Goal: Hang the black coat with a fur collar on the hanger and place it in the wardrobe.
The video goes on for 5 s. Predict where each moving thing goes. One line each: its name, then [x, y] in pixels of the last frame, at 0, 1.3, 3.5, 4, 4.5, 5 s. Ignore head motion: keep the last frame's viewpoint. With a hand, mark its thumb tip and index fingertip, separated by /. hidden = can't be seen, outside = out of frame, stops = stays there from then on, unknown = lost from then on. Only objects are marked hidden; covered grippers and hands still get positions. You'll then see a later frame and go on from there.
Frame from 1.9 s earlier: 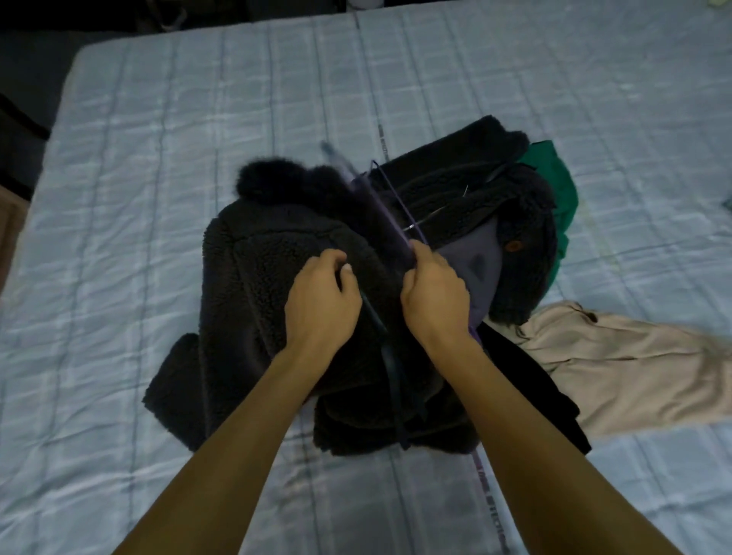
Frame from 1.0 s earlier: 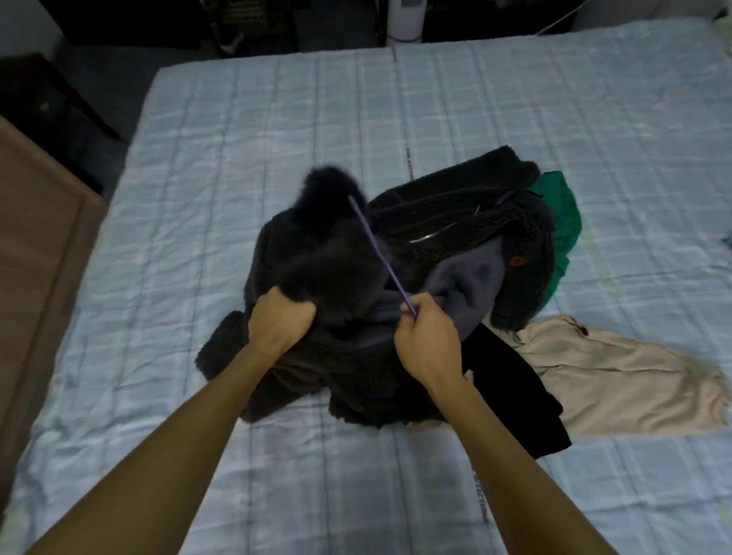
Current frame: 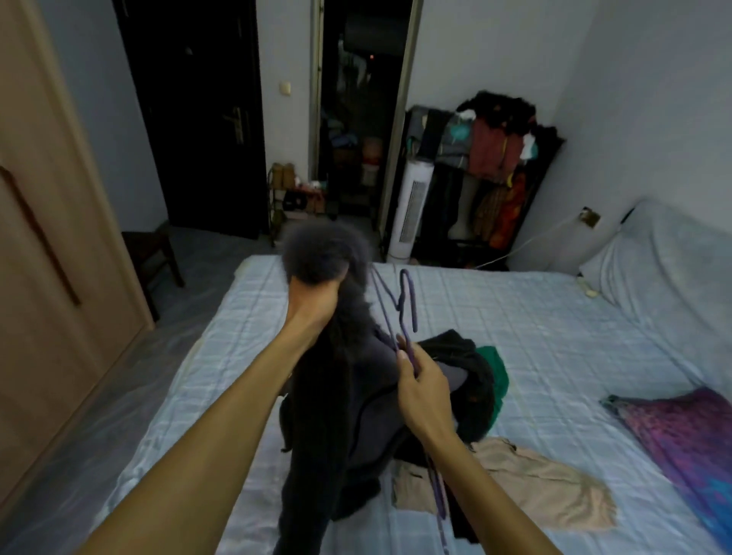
black coat with fur collar: [349, 389] outside hidden hidden [397, 444] [555, 397]
purple hanger: [404, 332] outside hidden hidden [441, 316] [575, 193]
left hand: [344, 260]/[322, 258] [249, 474]/[187, 469] unknown
right hand: [402, 350]/[396, 335] [560, 498]/outside unknown

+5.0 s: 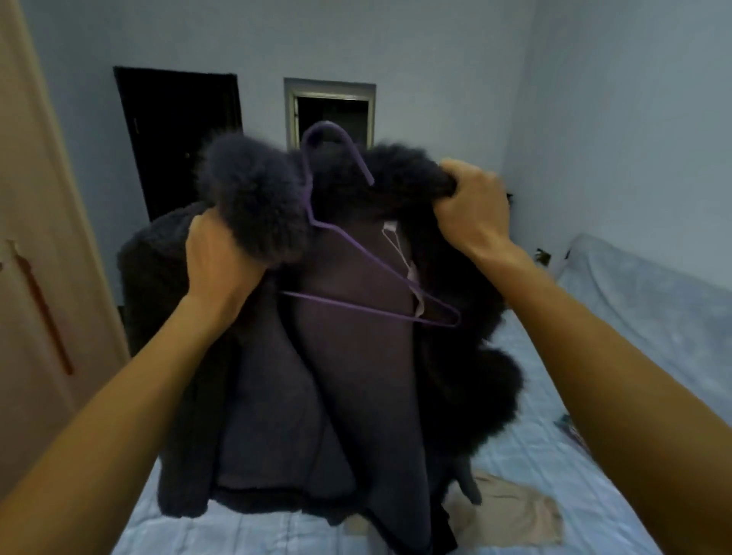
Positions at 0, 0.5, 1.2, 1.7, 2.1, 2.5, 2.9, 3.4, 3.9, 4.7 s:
black coat with fur collar: [326, 343] [342, 408] [353, 427] [413, 394] [452, 372] [437, 361] [406, 372] [375, 375] [307, 390] [153, 537]
purple hanger: [326, 229] [347, 268] [339, 281] [441, 234] [426, 215] [431, 181] [398, 166] [372, 189] [324, 200] [96, 186]
left hand: [267, 232]/[247, 243] [277, 277]/[274, 284] [294, 286]/[280, 291] [346, 333]/[339, 340] [338, 266]/[322, 226] [366, 232]/[363, 249] [359, 241]/[339, 259] [324, 240]/[304, 241] [267, 240]/[247, 249] [18, 262]/outside
right hand: [439, 185]/[430, 190] [435, 239]/[448, 252] [425, 342]/[425, 345] [512, 292]/[510, 304] [537, 274]/[537, 288] [517, 238]/[519, 248] [478, 250]/[491, 271] [458, 246]/[462, 260] [417, 263]/[417, 273] [214, 302]/[196, 260]

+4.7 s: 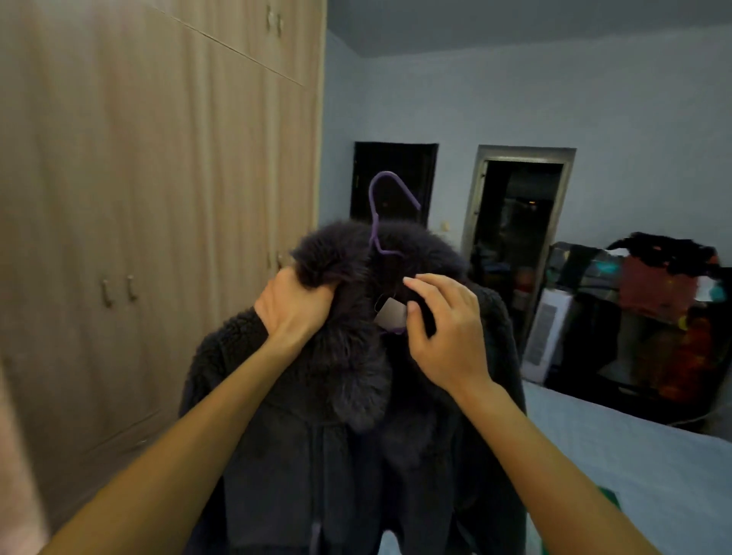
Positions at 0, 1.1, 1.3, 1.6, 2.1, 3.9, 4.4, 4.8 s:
black coat with fur collar: [355, 412] outside hidden hidden outside hidden hidden hidden
right hand: [413, 303]/[410, 280] outside unknown

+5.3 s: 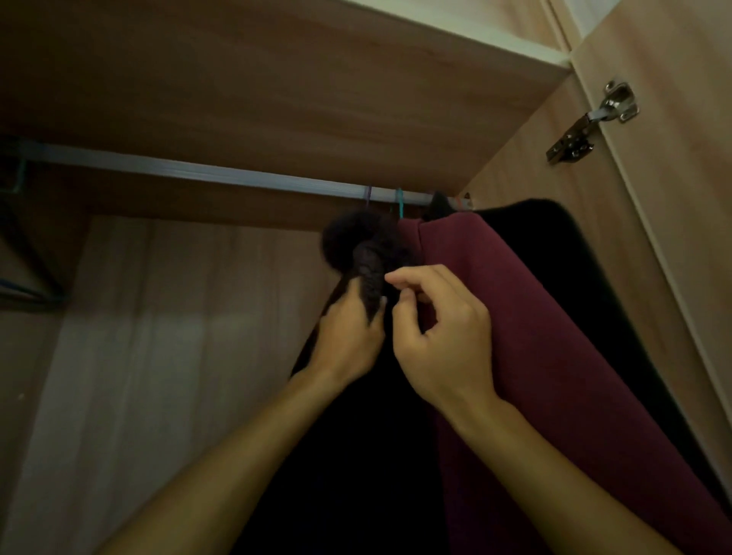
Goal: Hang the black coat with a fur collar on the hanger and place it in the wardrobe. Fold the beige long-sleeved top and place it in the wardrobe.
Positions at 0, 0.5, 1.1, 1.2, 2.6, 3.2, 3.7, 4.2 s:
black coat with fur collar: [360, 429] [356, 467] outside outside hidden hidden hidden hidden
left hand: [387, 298]/[378, 288] [456, 347]/[419, 296] unknown
right hand: [408, 289]/[389, 274] [410, 360]/[389, 336] outside unknown

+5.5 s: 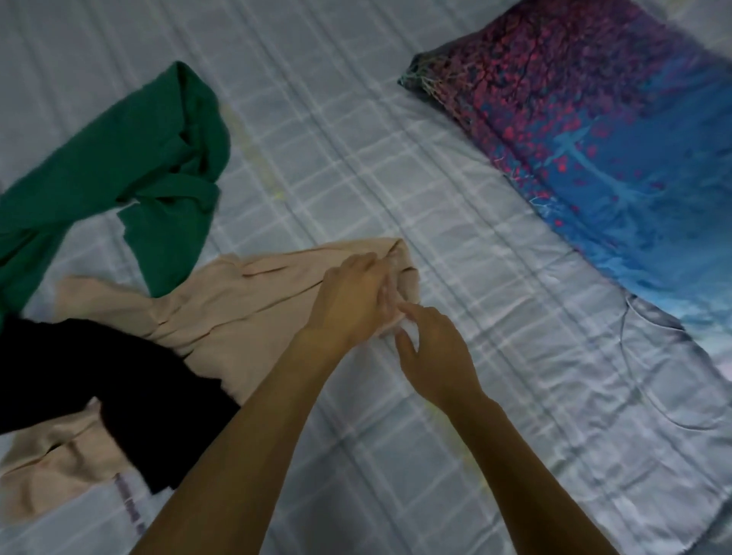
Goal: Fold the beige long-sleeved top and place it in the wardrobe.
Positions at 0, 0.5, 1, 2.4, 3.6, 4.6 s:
beige long-sleeved top: [252, 320] [249, 308] [106, 443] hidden hidden [162, 528]
left hand: [386, 288]/[391, 277] [366, 297]/[378, 299] [332, 483]/[364, 401] unknown
right hand: [396, 330]/[398, 308] [369, 319]/[375, 280] [276, 312]/[245, 336] unknown

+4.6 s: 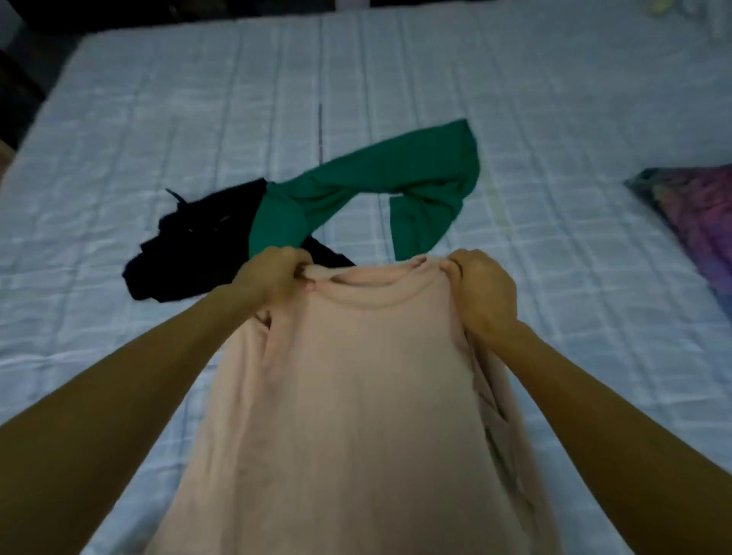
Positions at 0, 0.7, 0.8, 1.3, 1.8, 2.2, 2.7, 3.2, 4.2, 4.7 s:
beige long-sleeved top: [366, 412] [365, 443] [362, 444] [363, 471] [364, 495] [358, 507] [347, 533] [366, 529] [386, 502] [353, 518]
left hand: [307, 276]/[311, 272] [333, 426]/[326, 401] [337, 498]/[334, 460] outside outside outside/[148, 535] outside outside outside outside
right hand: [454, 258]/[454, 262] [387, 394]/[396, 361] [380, 459]/[387, 417] outside outside outside outside outside outside outside

